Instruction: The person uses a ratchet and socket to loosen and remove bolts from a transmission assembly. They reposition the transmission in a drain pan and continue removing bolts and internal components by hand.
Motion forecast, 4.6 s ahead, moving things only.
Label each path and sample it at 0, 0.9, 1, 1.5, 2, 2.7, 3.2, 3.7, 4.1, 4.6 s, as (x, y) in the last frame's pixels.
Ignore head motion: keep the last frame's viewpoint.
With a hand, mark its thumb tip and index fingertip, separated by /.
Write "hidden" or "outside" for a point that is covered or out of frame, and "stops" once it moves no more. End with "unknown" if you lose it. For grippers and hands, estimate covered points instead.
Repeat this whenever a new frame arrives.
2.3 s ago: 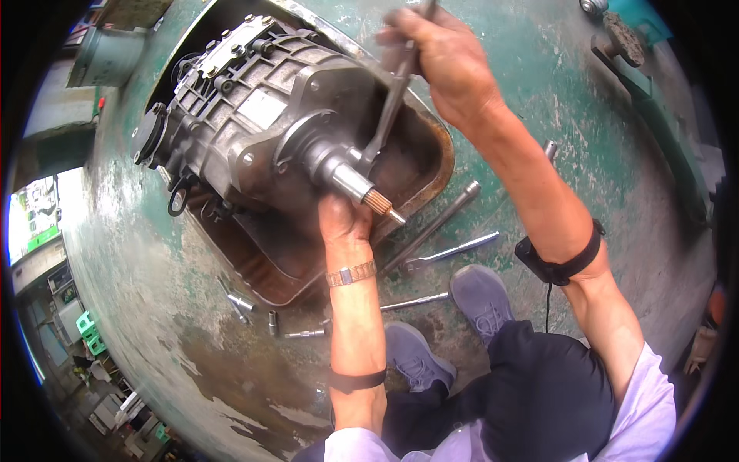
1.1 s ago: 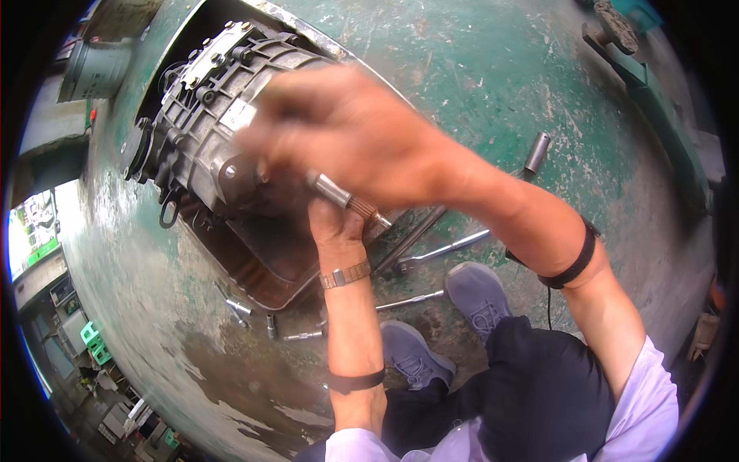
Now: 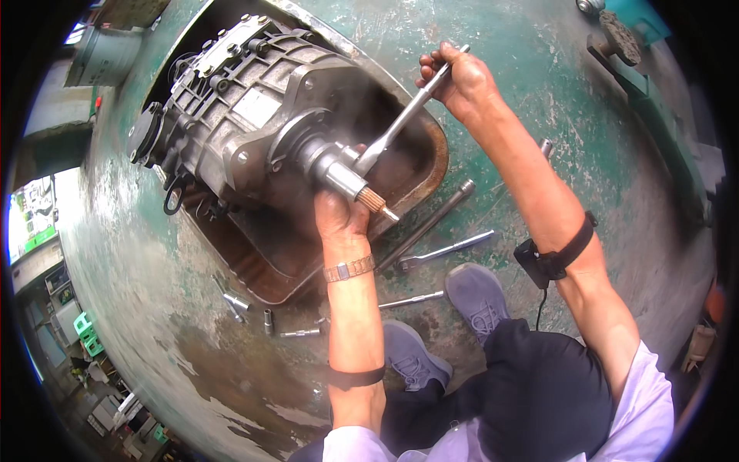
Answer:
long chrome ratchet with socket: (410, 110) (410, 111) (397, 93) (409, 97) (222, 173) (356, 116) (407, 103) (367, 126) (385, 99) (407, 102)
left hand: (338, 164)/(337, 144) (332, 168)/(338, 145) (334, 166)/(342, 148) (333, 160)/(340, 145) (322, 165)/(336, 146) (324, 165)/(337, 149) (336, 157)/(334, 143) (332, 162)/(335, 146) (334, 159)/(337, 145) (337, 155)/(334, 144)
right hand: (444, 44)/(434, 54) (436, 35)/(425, 45) (404, 19)/(392, 34) (434, 20)/(419, 34) (233, 212)/(238, 184) (266, 119)/(279, 115) (426, 26)/(416, 40) (334, 52)/(333, 81) (383, 17)/(376, 39) (434, 22)/(419, 39)

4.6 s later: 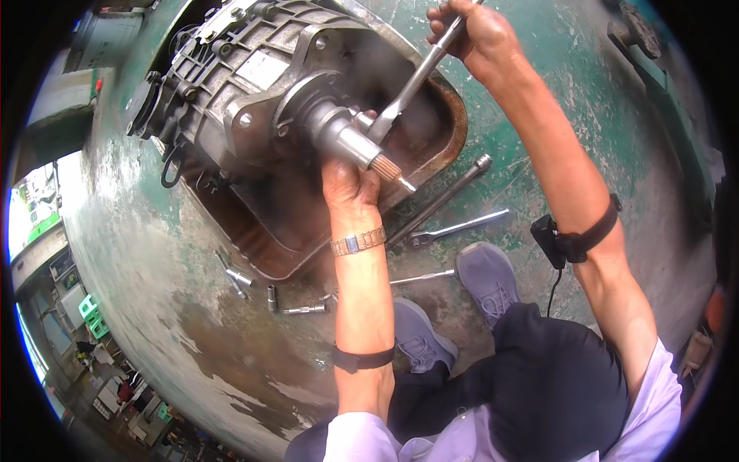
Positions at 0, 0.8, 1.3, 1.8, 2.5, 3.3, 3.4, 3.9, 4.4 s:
long chrome ratchet with socket: (424, 69) (425, 75) (384, 87) (344, 118) hidden hidden (392, 67) (244, 148) (401, 67)
left hand: (347, 123)/(344, 112) (346, 128)/(343, 112) (348, 121)/(350, 102) (353, 111)/(359, 100) (337, 127)/(348, 115) (338, 133)/(355, 118) (337, 128)/(346, 118) (324, 133)/(339, 111) (336, 133)/(340, 122)
right hand: outside/(438, 6) (453, 3)/(441, 14) outside/(393, 9) (326, 69)/(326, 89) (283, 142)/(292, 126) (266, 116)/(268, 106) outside/(349, 15) (271, 163)/(260, 135) outside/(375, 5)

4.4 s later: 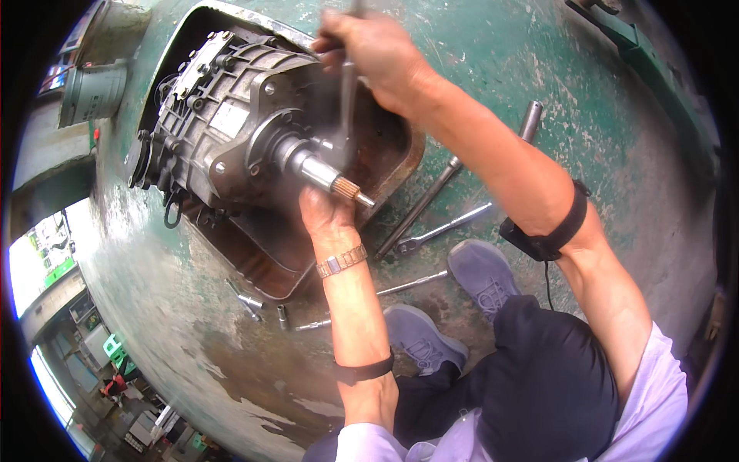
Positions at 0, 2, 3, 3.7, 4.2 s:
long chrome ratchet with socket: (348, 90) (447, 119) (448, 111) (477, 104) (477, 106)
left hand: (311, 159)/(314, 148) (334, 132)/(343, 121) (321, 148)/(329, 134) stops
right hand: (315, 16)/(312, 38) (485, 26)/(475, 33) (487, 25)/(477, 37) (498, 43)/(498, 46) (500, 47)/(500, 52)

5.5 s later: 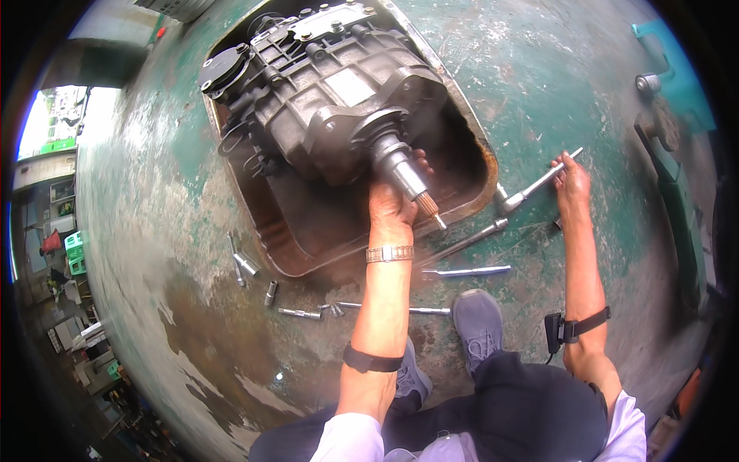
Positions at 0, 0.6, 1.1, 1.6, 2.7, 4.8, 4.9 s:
long chrome ratchet with socket: (540, 182) (538, 179) (477, 241) stops
short steel bolt: hidden hidden (313, 307) (331, 316) stops
left hand: (394, 155)/(402, 147) (415, 183)/(421, 187) (324, 305)/(321, 307) (340, 317)/(335, 319) (343, 319)/(333, 322) stops
right hand: (563, 151)/(560, 155) (564, 147)/(564, 150) (515, 141)/(501, 135) (407, 164)/(409, 170) (375, 144)/(391, 151) (380, 172)/(393, 167) (382, 171)/(395, 166)

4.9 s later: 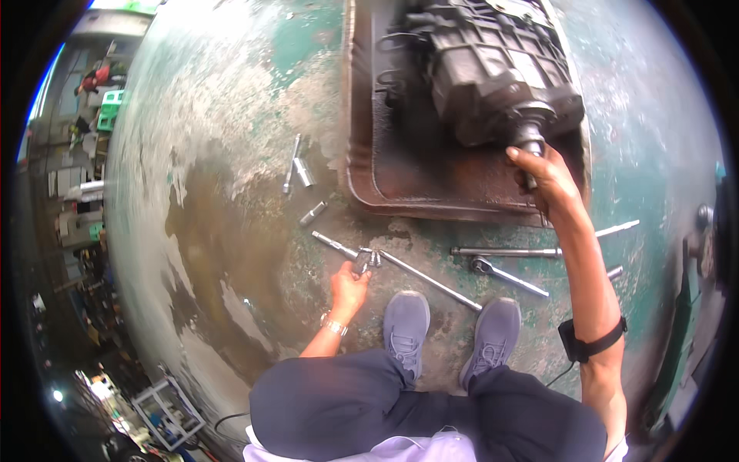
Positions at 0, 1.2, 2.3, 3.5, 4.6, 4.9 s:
rusty rectangular drain pan: (468, 118) (468, 118) (468, 118) (463, 116) (479, 131) (480, 119)
left hand: (368, 273)/(355, 274) (376, 273)/(364, 275) (367, 268)/(359, 274) (356, 109)/(331, 114) (410, 150)/(386, 162) (467, 184)/(453, 204)
right hand: (509, 150)/(517, 153) (525, 147)/(531, 146) (545, 178)/(533, 181) (509, 187)/(543, 151) (601, 157)/(596, 135) (632, 121)/(623, 106)

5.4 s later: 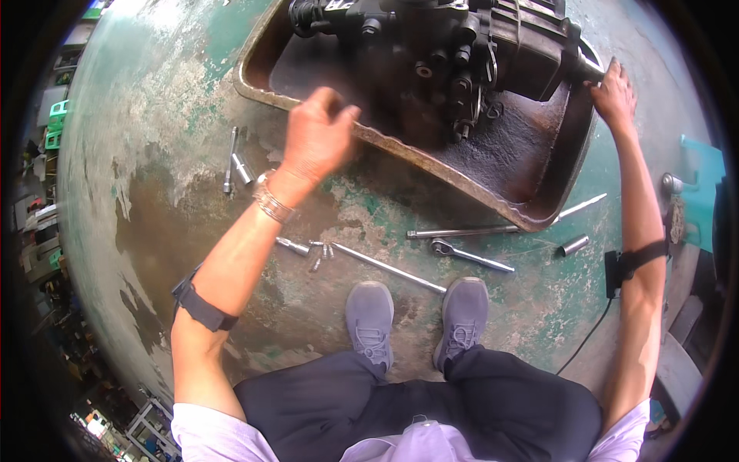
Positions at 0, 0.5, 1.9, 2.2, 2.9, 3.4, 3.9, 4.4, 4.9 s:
long chrome ratchet with socket: (577, 207) (577, 207) (577, 207) (577, 207) (577, 207) (577, 207) (577, 207) (571, 224) (576, 240)
grey metal transmission assembly: (450, 46) (450, 46) (450, 46) (457, 53) (469, 56) (442, 70) stops
rusty rectangular drain pan: (427, 92) (427, 95) (425, 96) (431, 93) (460, 95) (444, 90) stops
left hand: (357, 111)/(344, 111) (320, 99)/(290, 84) (239, 79)/(241, 86) (240, 82)/(244, 88) (272, 140)/(275, 155) (277, 169)/(288, 192) (324, 236)/(314, 226) (332, 261)/(328, 245) (334, 257)/(324, 240)
right hand: (594, 79)/(613, 61) (559, 185)/(576, 181) (551, 199)/(566, 198) (555, 198)/(568, 197) (609, 148)/(618, 154) (591, 197)/(599, 190) (567, 225)/(571, 204) (560, 230)/(563, 217) (548, 233)/(553, 225)

